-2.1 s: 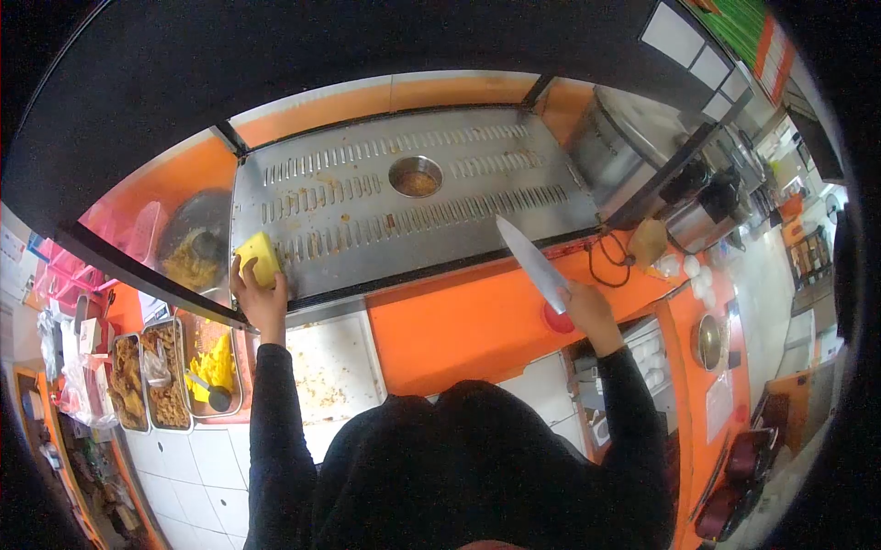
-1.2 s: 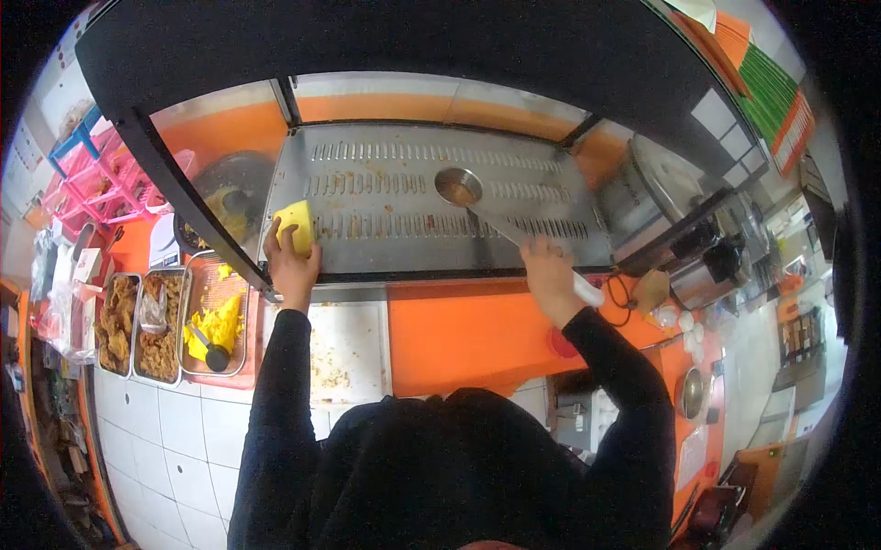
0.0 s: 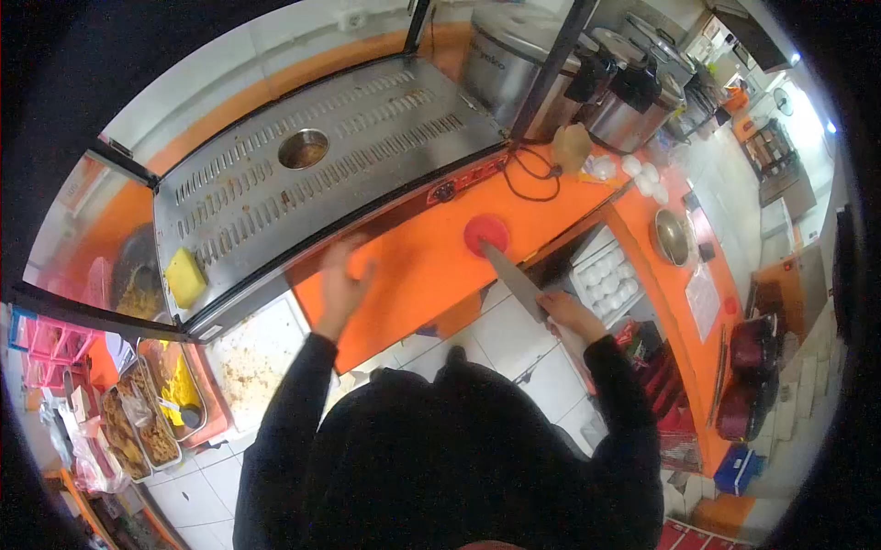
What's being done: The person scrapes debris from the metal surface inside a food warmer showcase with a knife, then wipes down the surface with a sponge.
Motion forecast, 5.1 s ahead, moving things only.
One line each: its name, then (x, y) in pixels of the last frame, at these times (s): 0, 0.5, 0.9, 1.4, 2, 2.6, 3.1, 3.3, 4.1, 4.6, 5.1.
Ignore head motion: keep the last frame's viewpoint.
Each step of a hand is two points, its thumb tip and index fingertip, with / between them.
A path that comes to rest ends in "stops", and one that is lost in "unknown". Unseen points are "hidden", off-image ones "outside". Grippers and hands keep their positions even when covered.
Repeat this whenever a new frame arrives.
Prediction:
white-handled kitchen knife: (531, 298) (542, 290) (543, 291) (540, 266) (299, 342) stops
yellow sponge: (184, 276) (184, 276) (184, 276) (184, 276) (184, 276) (180, 284) (228, 208) (218, 204) (227, 231) (243, 253) (230, 261)
left hand: (373, 262)/(362, 239) (490, 241)/(497, 247) (481, 220)/(485, 225) (457, 259)/(456, 246) (342, 453)/(330, 449) (193, 410)/(163, 403) (93, 297)/(64, 310) (95, 301)/(68, 309) stops
right hand: (538, 296)/(541, 311) (563, 294)/(569, 309) (575, 301)/(579, 308) (569, 282)/(567, 279) (317, 340)/(321, 328) (178, 282)/(172, 254) (219, 211)/(217, 190) (209, 204)/(207, 180) (218, 231)/(204, 208) (241, 257)/(220, 246) (223, 254)/(217, 253)

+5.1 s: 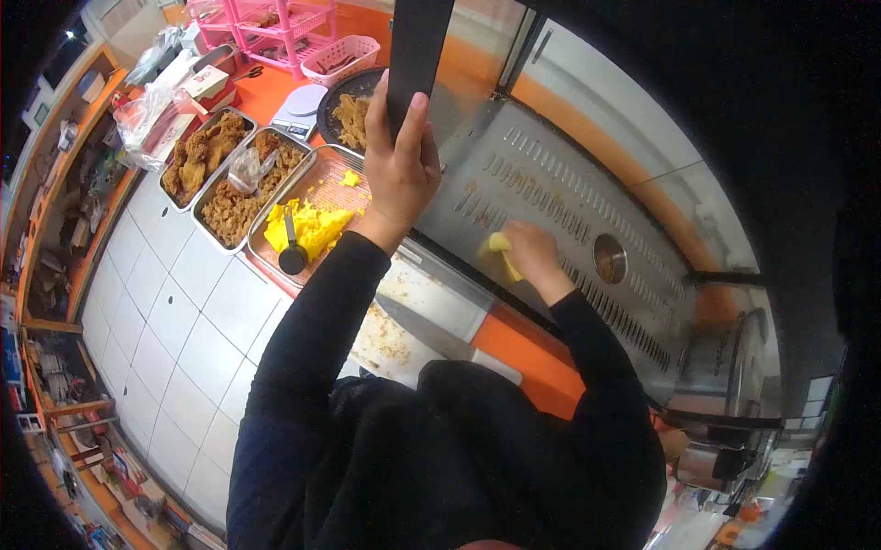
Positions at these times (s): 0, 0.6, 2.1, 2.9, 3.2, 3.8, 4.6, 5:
yellow sponge: (504, 254) (444, 209) (604, 232) (567, 304) (555, 300) (556, 305) (586, 296) (577, 269)
left hand: (422, 123)/(425, 93) (427, 125)/(416, 93) (411, 133)/(414, 118) (473, 196)/(477, 187) (486, 208)/(485, 199) (491, 219)/(485, 207) (479, 233)/(487, 208) (481, 224)/(475, 206)
right hand: (510, 246)/(508, 239) (431, 204)/(433, 184) (595, 226)/(599, 230) (565, 314)/(572, 304) (551, 309)/(562, 300) (552, 316)/(562, 304) (575, 309)/(588, 295) (573, 270)/(589, 248)

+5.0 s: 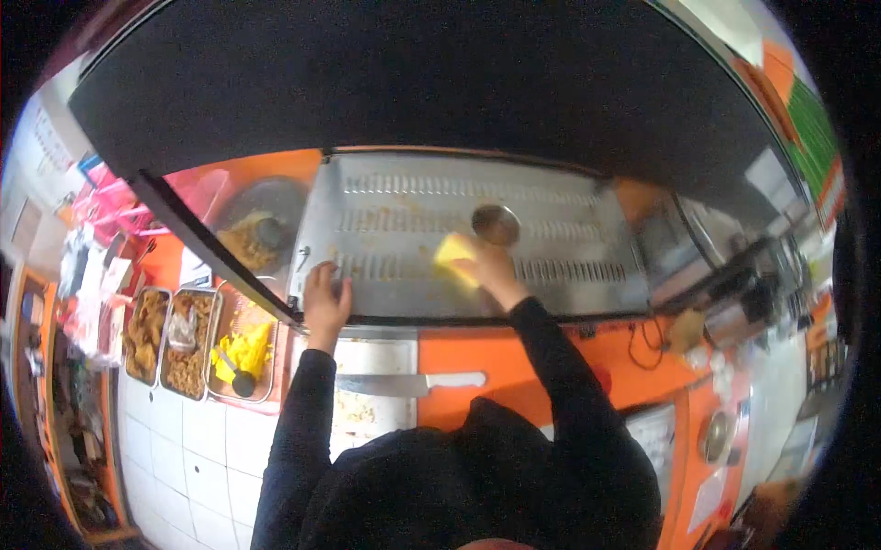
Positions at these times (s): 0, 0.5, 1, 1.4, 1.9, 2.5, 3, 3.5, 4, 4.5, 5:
yellow sponge: (458, 258) (307, 233) (397, 179) (362, 158) (395, 159) (436, 161) (490, 206) (486, 185) (458, 261) (442, 221) (426, 238)
left hand: (347, 279)/(335, 268) (345, 283)/(312, 257) (347, 283)/(313, 254) (344, 281)/(313, 254) (346, 279)/(315, 254) (344, 280)/(316, 257) (344, 280)/(318, 257) (346, 281)/(324, 259) stops
right hand: (454, 262)/(457, 234) (311, 233)/(305, 212) (395, 178)/(397, 155) (359, 155)/(359, 148) (459, 160)/(456, 152) (449, 159)/(445, 152) (501, 198)/(491, 193) (497, 183)/(491, 177) (458, 262)/(454, 242) (444, 220)/(451, 200) (433, 233)/(432, 210)

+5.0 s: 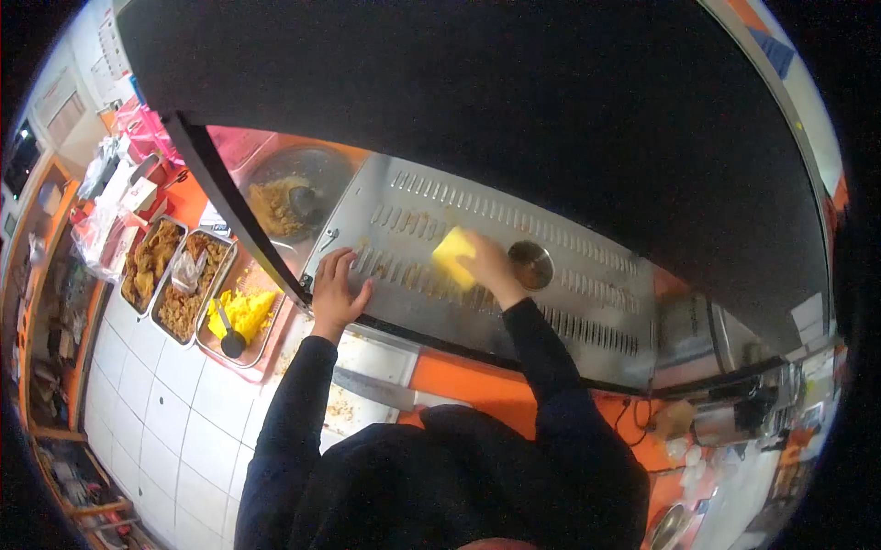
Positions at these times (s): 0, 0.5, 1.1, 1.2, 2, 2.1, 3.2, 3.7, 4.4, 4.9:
yellow sponge: (458, 257) (506, 236) (550, 216) (546, 229) (451, 222) (449, 221) (446, 219) (472, 184) (446, 215) (426, 196)
right hand: (467, 255)/(473, 231) (629, 249)/(639, 246) (555, 221)/(555, 209) (556, 235)/(551, 224) (466, 216)/(450, 212) (463, 218)/(447, 214) (461, 220)/(448, 210) (475, 195)/(474, 177) (454, 223)/(451, 209) (436, 207)/(434, 189)

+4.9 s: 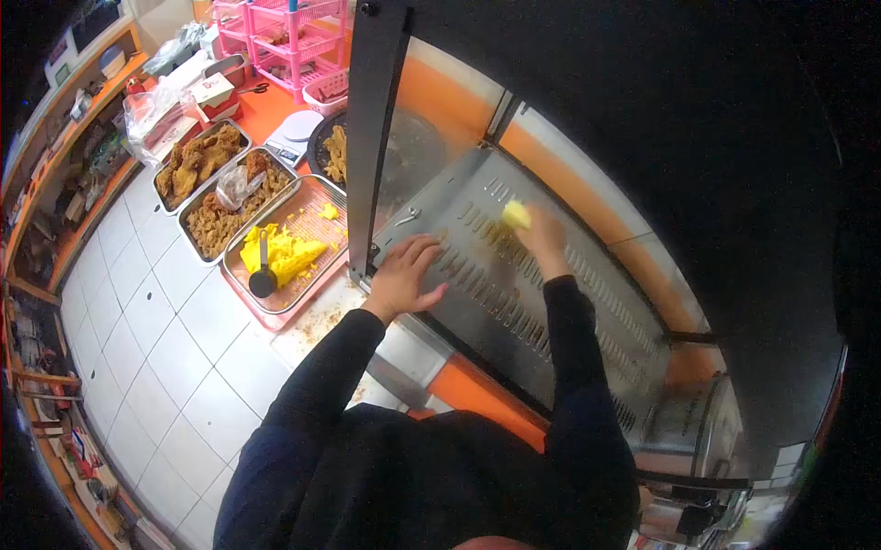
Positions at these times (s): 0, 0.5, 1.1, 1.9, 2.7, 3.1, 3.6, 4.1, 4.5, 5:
yellow sponge: (518, 214) (509, 218) (497, 242) (485, 242) (530, 259) (543, 303) (595, 336) (634, 353) (637, 380) (637, 353)
left hand: (442, 285)/(440, 248) (442, 285)/(439, 248) (440, 284)/(437, 249) (439, 283)/(435, 244) (431, 269)/(439, 243) (430, 270)/(439, 252) (437, 273)/(440, 252) (439, 275)/(441, 252) (506, 332)/(509, 303) (506, 328)/(505, 301)
right hand: (523, 229)/(528, 211) (514, 233)/(517, 214) (507, 244)/(500, 234) (495, 248)/(487, 235) (535, 274)/(542, 258) (559, 300)/(547, 289) (588, 344)/(592, 335) (630, 360)/(642, 353) (634, 384)/(639, 382) (640, 361)/(644, 353)

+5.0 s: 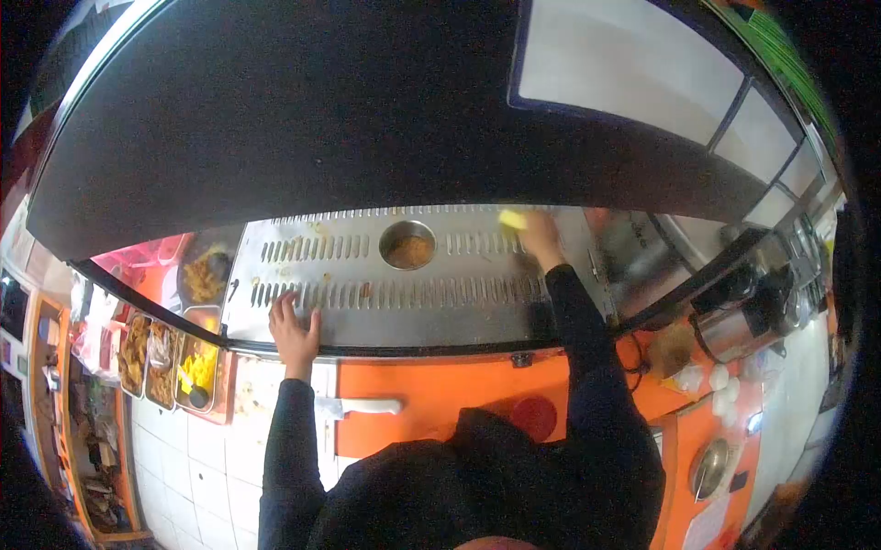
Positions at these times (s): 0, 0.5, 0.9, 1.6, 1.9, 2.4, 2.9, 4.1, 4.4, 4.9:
yellow sponge: (512, 220) (490, 212) (510, 238) (450, 224) (475, 200) (470, 203) (464, 233) (489, 197) (474, 217) (473, 222)
right hand: (522, 223)/(522, 212) (502, 216)/(503, 211) (519, 237)/(509, 231) (455, 237)/(462, 227) (480, 208)/(479, 196) (475, 214)/(473, 204) (480, 235)/(468, 224) (502, 205)/(496, 190) (483, 218)/(476, 206) (479, 227)/(475, 214)

